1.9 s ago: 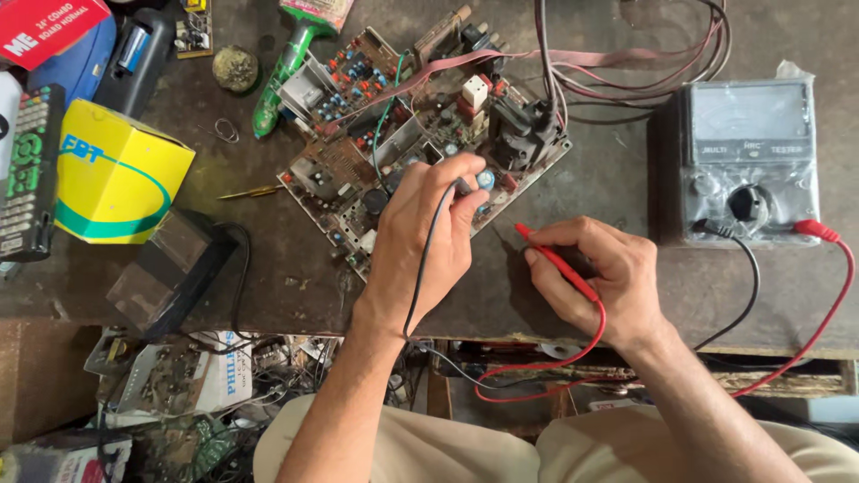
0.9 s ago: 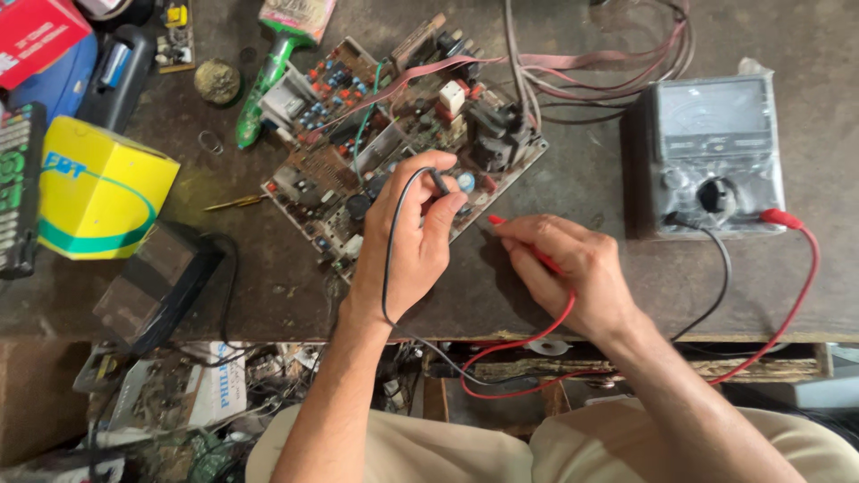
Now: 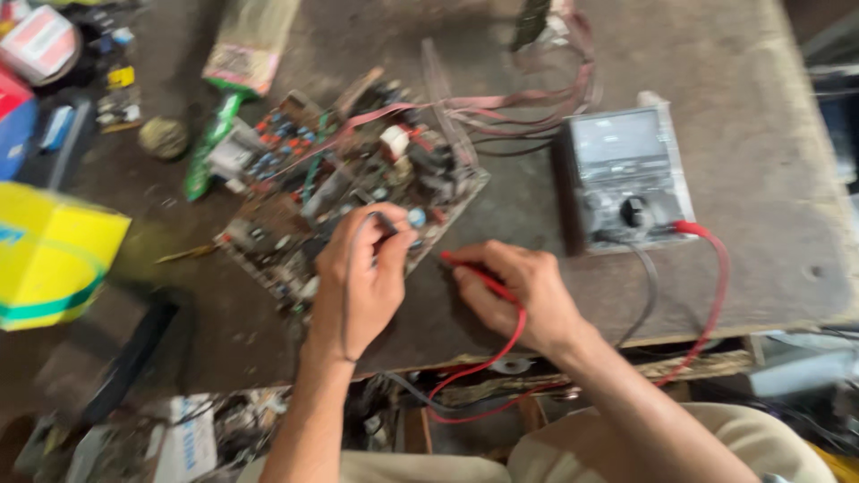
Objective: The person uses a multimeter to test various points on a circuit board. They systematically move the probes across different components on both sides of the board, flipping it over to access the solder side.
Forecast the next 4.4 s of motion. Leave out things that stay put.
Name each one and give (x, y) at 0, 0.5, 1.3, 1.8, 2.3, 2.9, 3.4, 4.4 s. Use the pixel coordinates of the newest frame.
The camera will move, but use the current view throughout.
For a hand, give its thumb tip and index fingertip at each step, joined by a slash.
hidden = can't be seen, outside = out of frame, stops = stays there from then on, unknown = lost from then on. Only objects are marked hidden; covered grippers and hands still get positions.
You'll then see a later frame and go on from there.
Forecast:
red multimeter probe: (479, 276) (474, 280) (473, 276) (470, 283) (469, 284) (470, 279) (469, 280) (467, 291)
left hand: (406, 232)/(397, 217) (404, 236)/(392, 220) (402, 235)/(389, 222) stops
right hand: (464, 278)/(459, 258) (457, 280)/(454, 262) (460, 278)/(449, 255) (453, 281)/(449, 264) (451, 282)/(449, 266) (453, 277)/(449, 261) (454, 279)/(449, 261) (448, 290)/(440, 273)

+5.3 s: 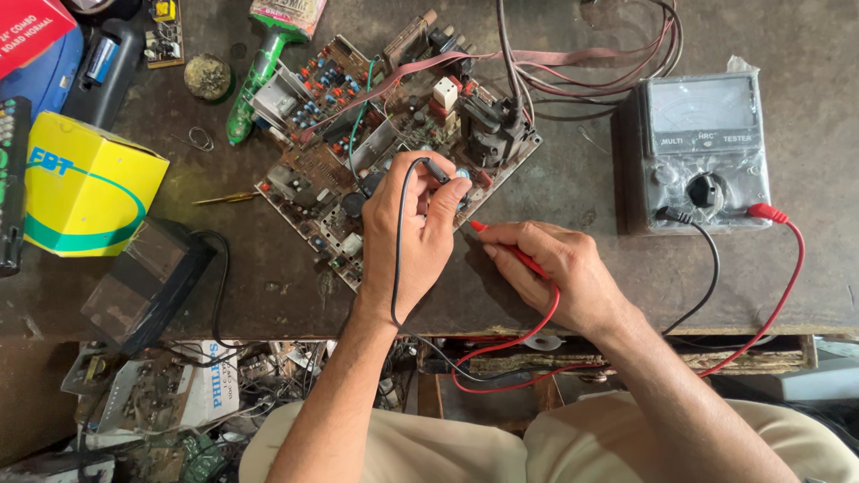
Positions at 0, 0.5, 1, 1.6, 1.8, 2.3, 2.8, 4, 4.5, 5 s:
red multimeter probe: (514, 251) (530, 238) (523, 241) (527, 237) (527, 239) (523, 242) stops
black multimeter probe: (435, 170) (413, 162) (429, 170) (416, 200) (427, 231) (432, 241) stops
left hand: (462, 176)/(446, 169) (439, 167)/(429, 160) (454, 180)/(442, 170) (452, 199)/(436, 187) (459, 229)/(450, 208) (456, 234)/(452, 225) stops
right hand: (494, 256)/(489, 235) (512, 233)/(512, 217) (505, 238)/(502, 214) (508, 233)/(505, 209) (509, 234)/(506, 212) (504, 238)/(501, 214) (505, 237)/(503, 215) (508, 241)/(501, 222) stops

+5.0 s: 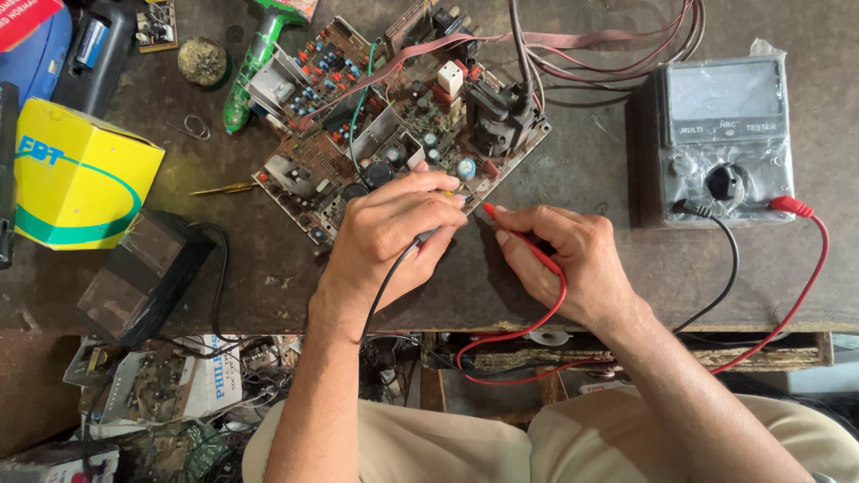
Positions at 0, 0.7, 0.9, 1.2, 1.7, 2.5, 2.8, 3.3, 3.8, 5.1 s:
red multimeter probe: (523, 240) (531, 235) (531, 237) (531, 236) (525, 240) (534, 237) (524, 239) (524, 242) (525, 242) (513, 258)
black multimeter probe: (427, 236) (424, 236) (422, 236) (421, 236) (418, 235) (420, 234) (422, 232) (423, 235) (423, 235) (435, 184)
left hand: (455, 224)/(454, 216) (453, 223)/(450, 218) (453, 223)/(447, 218) (453, 220)/(448, 218) (451, 217)/(451, 216) (452, 217)/(450, 217) (455, 218)/(453, 215) (454, 220)/(457, 214) (454, 222)/(456, 216) (466, 194)/(449, 183)
right hand: (506, 236)/(500, 215) (514, 228)/(509, 209) (513, 230)/(508, 210) (514, 229)/(509, 210) (507, 237)/(502, 216) (516, 229)/(514, 209) (512, 235)/(506, 212) (507, 238)/(502, 219) (506, 239)/(500, 218) (495, 256)/(488, 239)

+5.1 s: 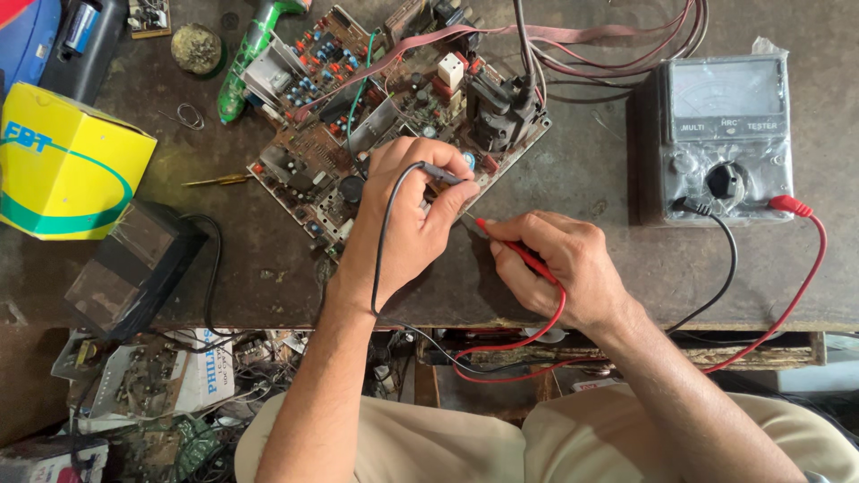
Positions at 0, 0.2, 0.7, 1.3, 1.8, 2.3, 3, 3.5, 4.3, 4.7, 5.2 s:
red multimeter probe: (518, 251) (518, 249) (511, 244) (510, 245) (511, 246) (512, 252) (515, 244) (536, 232) (524, 235) stops
black multimeter probe: (442, 174) (439, 175) (439, 177) (440, 176) (438, 177) (440, 176) (438, 176) (420, 166) (433, 184) stops
left hand: (473, 184)/(456, 173) (472, 185)/(455, 176) (474, 187)/(458, 180) (473, 187)/(457, 180) (472, 189)/(455, 179) (472, 186)/(455, 177) (473, 184)/(456, 177) (456, 176)/(442, 169) (463, 190)/(454, 184) stops
right hand: (500, 248)/(493, 231) (499, 246)/(495, 227) (495, 249)/(487, 216) (496, 248)/(489, 222) (498, 249)/(488, 221) (496, 248)/(485, 227) (502, 242)/(490, 217) (520, 221)/(517, 208) (511, 235)/(506, 213) (512, 240)/(508, 220) (514, 239)/(511, 222)

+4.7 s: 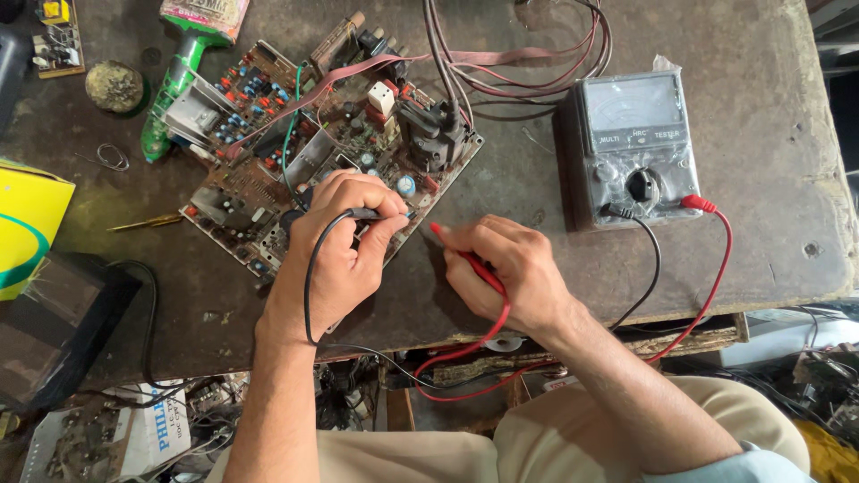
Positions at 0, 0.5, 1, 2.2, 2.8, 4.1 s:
black multimeter probe: (366, 215) (371, 212) (371, 211) (369, 212) (363, 205) (364, 198)
left hand: (403, 215)/(387, 212) (401, 212)/(388, 211) (402, 213)/(385, 209) (402, 215)/(386, 212) (400, 210)/(382, 205) (395, 199)/(381, 199)
right hand: (454, 257)/(447, 238) (455, 256)/(450, 240) (461, 240)/(454, 228) (447, 253)/(440, 232) (449, 253)/(442, 234) (454, 251)/(448, 241)

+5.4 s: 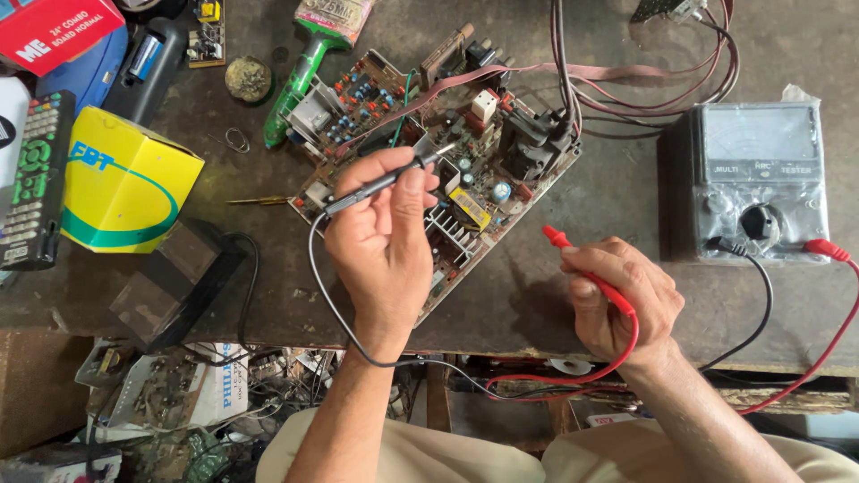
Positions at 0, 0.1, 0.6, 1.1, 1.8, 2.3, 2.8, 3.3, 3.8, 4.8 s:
large circuit board: (429, 164) (429, 164) (429, 164) (407, 136) (418, 81) (416, 73) (415, 62) (405, 18) outside (473, 142)
red multimeter probe: (588, 270) (586, 263) (635, 254) (746, 423) (802, 439) (830, 454) (834, 449) (818, 431) (792, 416) (758, 417)
black multimeter probe: (380, 184) (386, 194) (606, 291) (693, 428) (753, 456) (777, 474) (784, 467) (768, 450) (741, 435) (700, 412)
left hand: (419, 176)/(410, 157) (439, 179)/(425, 159) (568, 289)/(587, 258) (493, 254)/(464, 213) (497, 170)/(438, 144) (497, 177)/(438, 143) (509, 170)/(440, 145) (477, 46)/(412, 63) outside (339, 204)/(369, 219)
right hand: (573, 267)/(578, 250) (576, 262)/(583, 251) (611, 276)/(623, 269) (718, 435)/(729, 444) (735, 462)/(783, 475) (758, 480)/outside (765, 474)/(806, 478) (754, 457)/(792, 461) (735, 449)/(770, 448) (714, 423)/(740, 438)

